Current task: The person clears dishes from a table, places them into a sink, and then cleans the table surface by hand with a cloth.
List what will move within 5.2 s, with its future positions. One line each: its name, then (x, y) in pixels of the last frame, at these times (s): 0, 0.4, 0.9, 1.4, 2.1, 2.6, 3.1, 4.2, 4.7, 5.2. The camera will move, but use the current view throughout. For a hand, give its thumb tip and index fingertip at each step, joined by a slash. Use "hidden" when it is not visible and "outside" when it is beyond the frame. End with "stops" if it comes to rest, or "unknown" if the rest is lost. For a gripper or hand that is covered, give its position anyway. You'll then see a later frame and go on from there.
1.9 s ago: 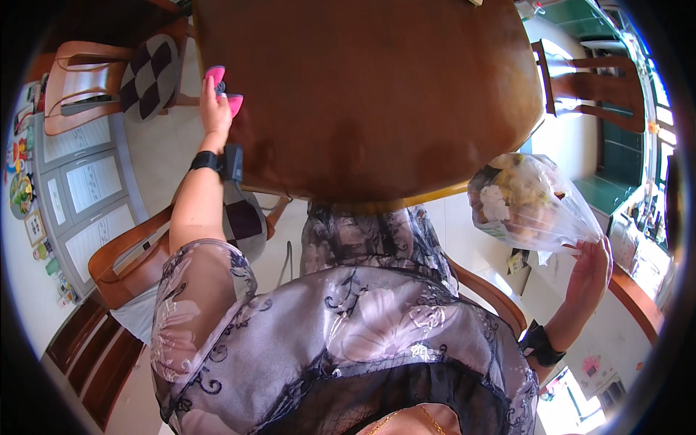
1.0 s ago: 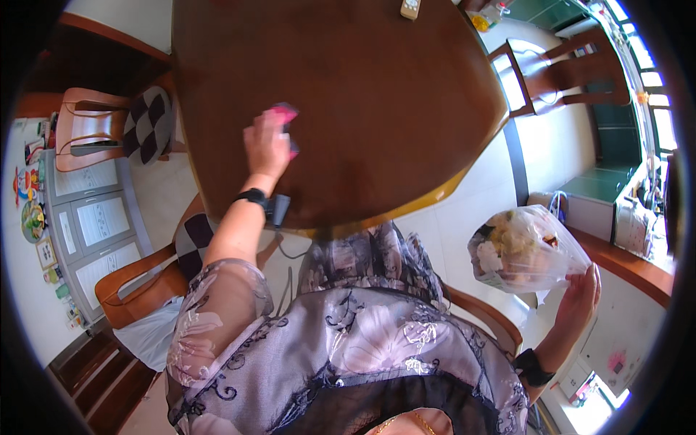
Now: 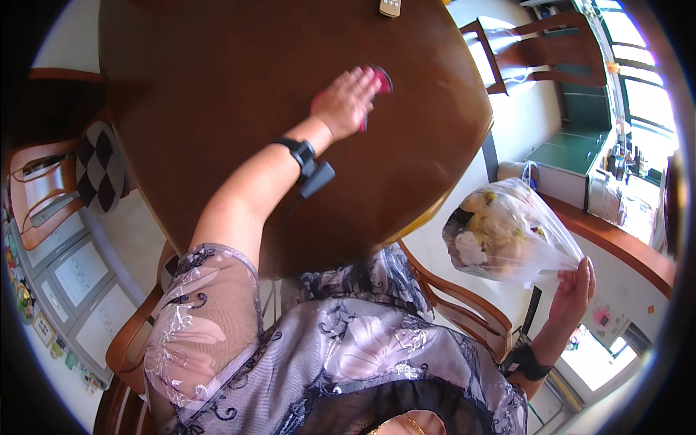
pink and grey cleaning cloth: (368, 89) (401, 219) (410, 190) (426, 165) (411, 226) (372, 235) (337, 254) (254, 229) (372, 167) (282, 243)
clear plastic bag of food scraps: (502, 233) (517, 214) (498, 225) (501, 234) (495, 230) (481, 216) (317, 158) (177, 148) stops
left hand: (368, 104)/(376, 80) (402, 201)/(416, 203) (439, 166)/(466, 180) (424, 137)/(449, 161) (447, 203)/(472, 219) (376, 206)/(400, 234) (326, 227)/(350, 248) (261, 226)/(238, 213) (390, 183)/(384, 155) (294, 258)/(283, 235)
right hand: (584, 264)/(581, 255) (593, 242)/(590, 225) (562, 250)/(554, 245) (564, 244)/(557, 240) (577, 222)/(569, 221) (536, 203)/(522, 208) (357, 127)/(349, 155) (456, 182)/(452, 176) (425, 174)/(421, 161) (431, 176)/(427, 165)

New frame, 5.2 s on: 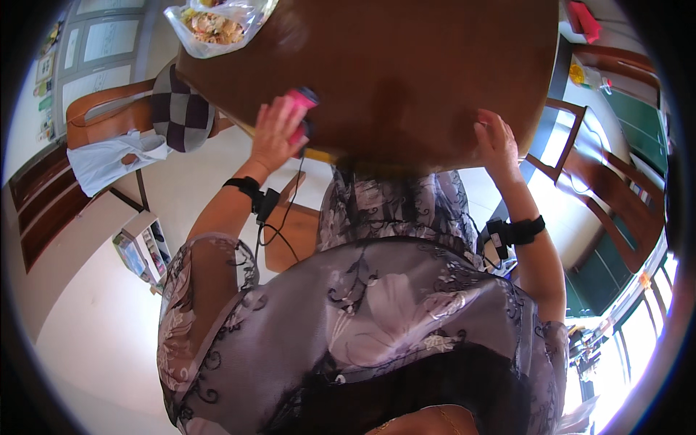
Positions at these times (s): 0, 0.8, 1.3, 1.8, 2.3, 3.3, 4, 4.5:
pink and grey cleaning cloth: (297, 114) (395, 90) (386, 94) (358, 50) (396, 100) outside outside outside
left hand: (302, 135)/(301, 106) (381, 97)/(374, 74) (368, 93)/(372, 82) (305, 85)/(313, 75) (386, 114)/(377, 84) unknown
right hand: (476, 126)/(478, 114) (450, 116)/(450, 110) (402, 76)/(381, 60) (427, 53)/(424, 40) (410, 112)/(406, 82) outside outside (368, 2)/outside

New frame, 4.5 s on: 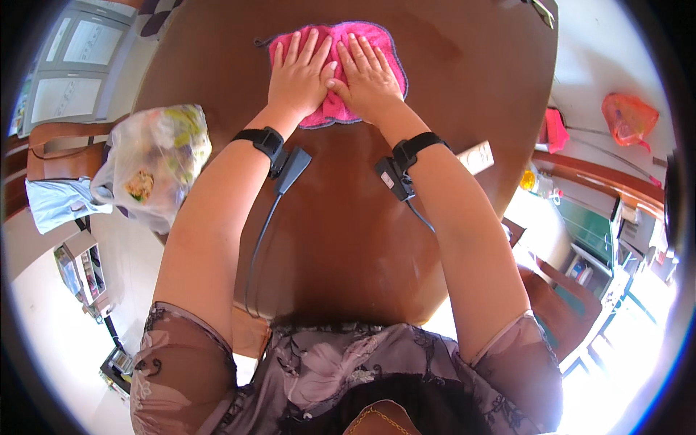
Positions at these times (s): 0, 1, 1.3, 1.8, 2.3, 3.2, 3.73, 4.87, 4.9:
pink and grey cleaning cloth: (335, 74) (335, 164) (366, 181) (361, 176) (256, 141) (228, 118) (245, 165) (277, 165) (277, 164)
small gold remote control: (474, 159) (474, 159) (474, 159) (474, 159) (474, 159) (474, 159) (474, 159) (235, 117) (234, 116)
left hand: (332, 68)/(329, 40) (341, 185)/(317, 143) (373, 215)/(361, 164) (363, 203)/(351, 152) (256, 148)/(239, 117) (213, 118)/(198, 101) (239, 171)/(211, 154) (279, 161)/(249, 140) (279, 161)/(249, 139)
right hand: (326, 84)/(343, 44) (331, 201)/(330, 145) (363, 223)/(372, 170) (354, 213)/(363, 159) (251, 168)/(251, 119) (217, 148)/(212, 108) (251, 204)/(228, 154) (283, 186)/(265, 142) (283, 186)/(265, 142)

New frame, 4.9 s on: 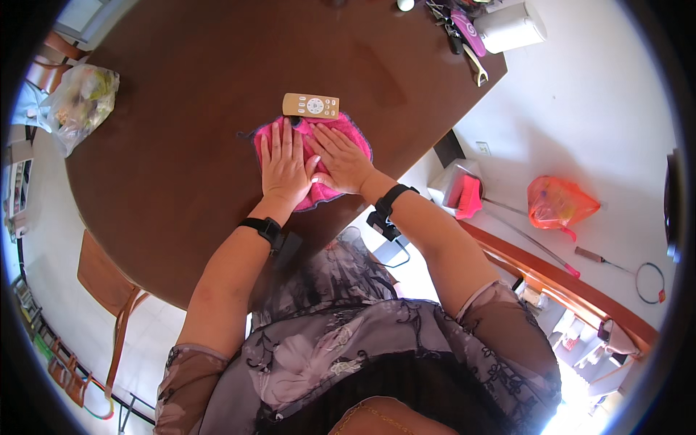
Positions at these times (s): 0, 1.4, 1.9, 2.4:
pink and grey cleaning cloth: (312, 159) (357, 161) (354, 116) (369, 165)
small gold remote control: (311, 105) (207, 157) stops
left hand: (314, 157)/(294, 130) (365, 170)/(348, 135) (362, 118)/(350, 84) (378, 184)/(361, 144)
right hand: (311, 178)/(309, 138) (355, 182)/(359, 142) (352, 130)/(361, 94) (371, 190)/(375, 151)

